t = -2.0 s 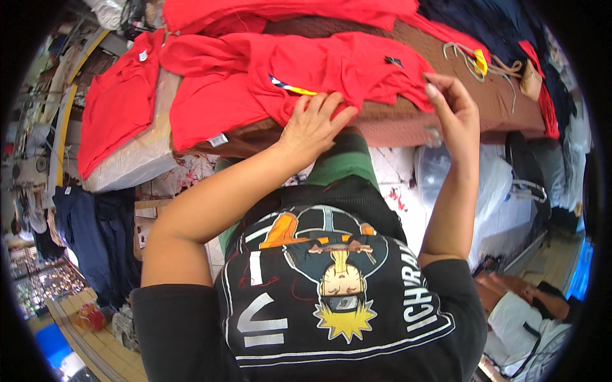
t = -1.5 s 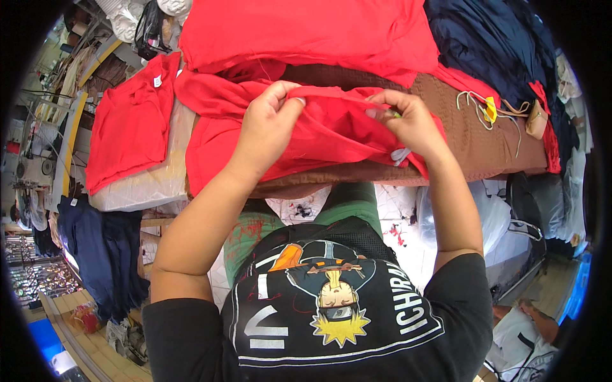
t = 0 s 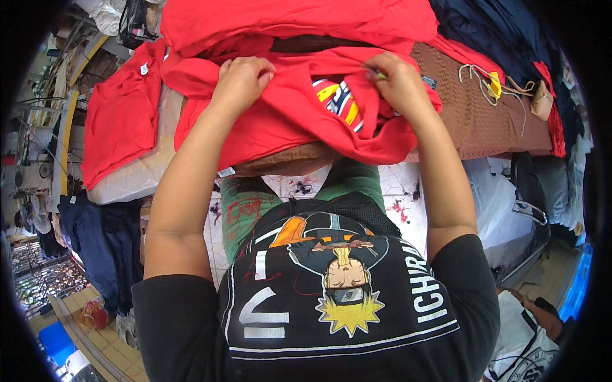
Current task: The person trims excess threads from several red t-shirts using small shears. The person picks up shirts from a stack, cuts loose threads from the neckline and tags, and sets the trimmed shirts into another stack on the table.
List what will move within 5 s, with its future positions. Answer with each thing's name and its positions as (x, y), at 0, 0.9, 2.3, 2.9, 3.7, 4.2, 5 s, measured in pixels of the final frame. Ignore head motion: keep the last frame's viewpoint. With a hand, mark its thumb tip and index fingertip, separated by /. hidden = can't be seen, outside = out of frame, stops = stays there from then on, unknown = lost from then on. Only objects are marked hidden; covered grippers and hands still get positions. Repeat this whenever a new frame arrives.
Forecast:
red t-shirt: (292, 105) (307, 107) (283, 110) (280, 112) (297, 104) (299, 104) (299, 99)
small thread shears: (377, 74) (411, 75) (406, 105) (367, 84) (389, 128) (370, 145) (374, 142)
left hand: (264, 67)/(267, 58) (286, 83)/(283, 74) (289, 153)/(286, 142) (243, 110)/(246, 81) (290, 134)/(288, 123) (305, 124)/(307, 122) (330, 138)/(330, 125)
right hand: (372, 76)/(369, 62) (400, 74)/(398, 65) (388, 98)/(391, 95) (339, 85)/(339, 84) (360, 133)/(365, 126) (351, 146)/(355, 133) (346, 148)/(348, 132)

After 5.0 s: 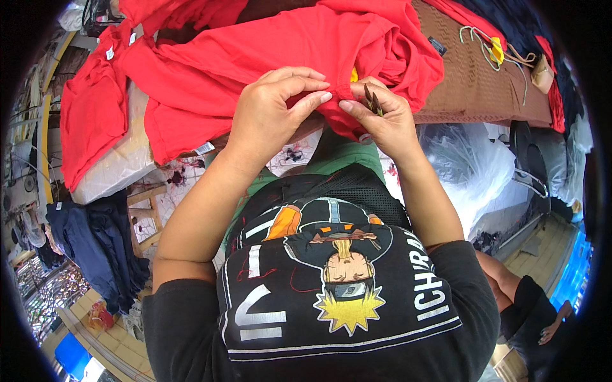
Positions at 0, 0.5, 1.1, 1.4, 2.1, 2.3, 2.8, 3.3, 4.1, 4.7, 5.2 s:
red t-shirt: (282, 55) (279, 53) (277, 50) (278, 50) (276, 50) (277, 48) (256, 54) (267, 71) (235, 59) (281, 39) (253, 47)
small thread shears: (374, 101) (367, 102) (366, 75) (369, 76) (374, 69) (375, 68) (360, 80) (376, 68) (360, 65) (361, 60) (382, 63)
left hand: (321, 98)/(321, 83) (322, 75)/(329, 77) (327, 76)/(331, 75) (327, 75)/(330, 74) (342, 84)/(337, 78) (333, 71)/(331, 71) (331, 72)/(332, 71) outside (343, 70)/(341, 57) (326, 61)/(328, 61) (335, 59)/(336, 56)
right hand: (341, 108)/(342, 91) (338, 109)/(337, 97) (352, 79)/(345, 69) (353, 84)/(343, 78) (358, 72)/(352, 64) (361, 70)/(349, 56) (354, 84)/(349, 73) (361, 73)/(363, 74) (359, 70)/(351, 59) (355, 76)/(358, 54) (375, 70)/(372, 61)

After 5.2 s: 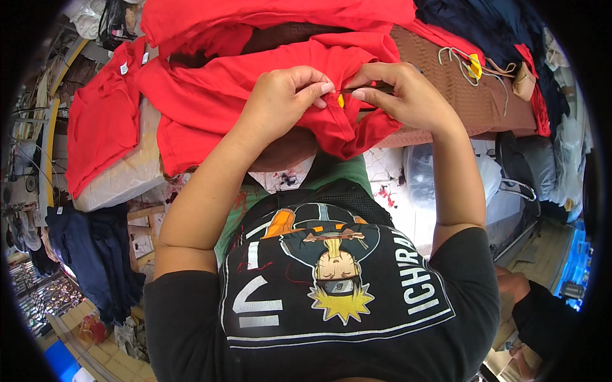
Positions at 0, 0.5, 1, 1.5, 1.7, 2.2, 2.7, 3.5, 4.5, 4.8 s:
red t-shirt: (258, 76) (287, 72) (280, 77) (281, 75) (279, 72) (274, 72) (290, 85) (286, 87) (274, 92) (279, 92)
small thread shears: (363, 89) (375, 84) (370, 103) (367, 91) (371, 91) (354, 108) (375, 101) (365, 116) (312, 121) (335, 103)
left hand: (324, 87)/(326, 85) (310, 118)/(298, 125) (329, 113)/(333, 93) (331, 106)/(329, 100) (327, 98)/(327, 98) (328, 95)/(329, 94) (282, 143)/(278, 137) (283, 116)/(278, 105) (293, 146)/(295, 138) (258, 155)/(255, 148)
right hand: (357, 95)/(355, 88) (364, 100)/(364, 87) (348, 105)/(343, 106) (351, 98)/(357, 82) (362, 101)/(366, 86) (352, 115)/(358, 104) (360, 112)/(368, 99) (340, 115)/(345, 109) (319, 127)/(319, 114) (332, 107)/(336, 95)

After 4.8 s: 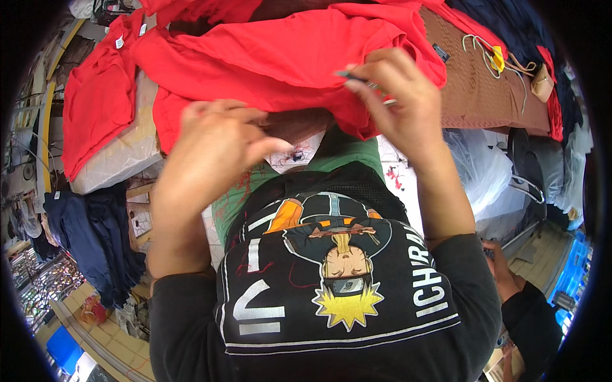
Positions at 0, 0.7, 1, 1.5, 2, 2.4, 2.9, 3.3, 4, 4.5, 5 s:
red t-shirt: (292, 62) (293, 73) (287, 76) (296, 48) (300, 63) (296, 69) (296, 71) (279, 42) (298, 38) outside outside
small thread shears: (358, 79) (397, 32) outside outside (403, 5) (380, 23) (371, 17) (489, 30) (428, 39) hidden hidden
left hand: (265, 134)/(262, 125) (321, 58)/(317, 44) (298, 52)/(314, 25) (340, 76)/(324, 58) (345, 24)/(343, 5) (320, 25)/(322, 6) (326, 28)/(327, 11) outside outside unknown
right hand: (354, 84)/(360, 69) (363, 27)/(357, 18) outside/(350, 1) outside outside (381, 31)/(381, 11) (381, 24)/(379, 10) (474, 25)/(484, 19) (417, 33)/(423, 25) unknown

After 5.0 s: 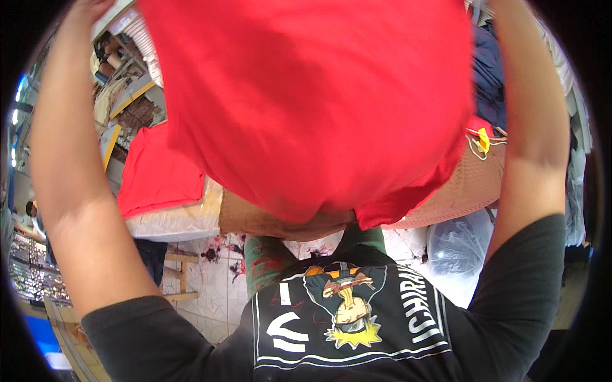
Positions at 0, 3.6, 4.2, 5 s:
red t-shirt: (320, 105) (269, 53) (269, 53) hidden
red t-shirt: (161, 174) (303, 116) (333, 168) (351, 186)
small thread shears: hidden (443, 153) (448, 156) (470, 186)
left hand: outside (196, 151)/(197, 140) (317, 187)/(318, 168) (367, 231)/(377, 213)

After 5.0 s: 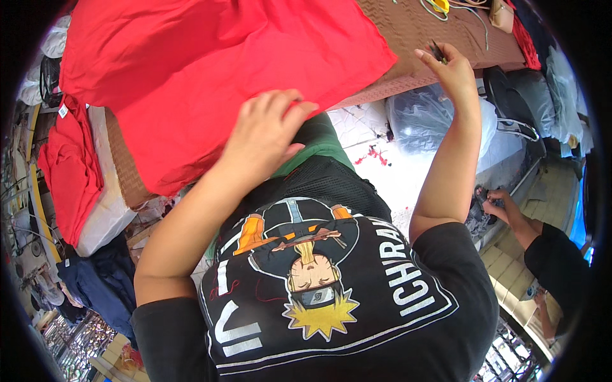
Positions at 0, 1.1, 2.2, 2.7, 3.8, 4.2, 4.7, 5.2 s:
red t-shirt: (249, 81) (218, 101) (252, 81) (240, 86) (215, 68) (224, 89) (234, 66) (223, 78)
small thread shears: (438, 53) (312, 80) (356, 51) (342, 80) (385, 32) (426, 55) (323, 59) (191, 102)
left hand: (294, 134)/(298, 106) (289, 92)/(287, 77) (253, 110)/(242, 121) (236, 83)/(244, 69) (348, 18)/outside (148, 123)/(127, 125) (141, 93)/(132, 98) (184, 134)/(177, 123)
right hand: (417, 51)/(432, 51) (305, 83)/(303, 71) (347, 64)/(344, 43) (328, 82)/(325, 63) (354, 29)/outside (426, 10)/(427, 7) (411, 20)/(414, 10) (189, 113)/(187, 96)

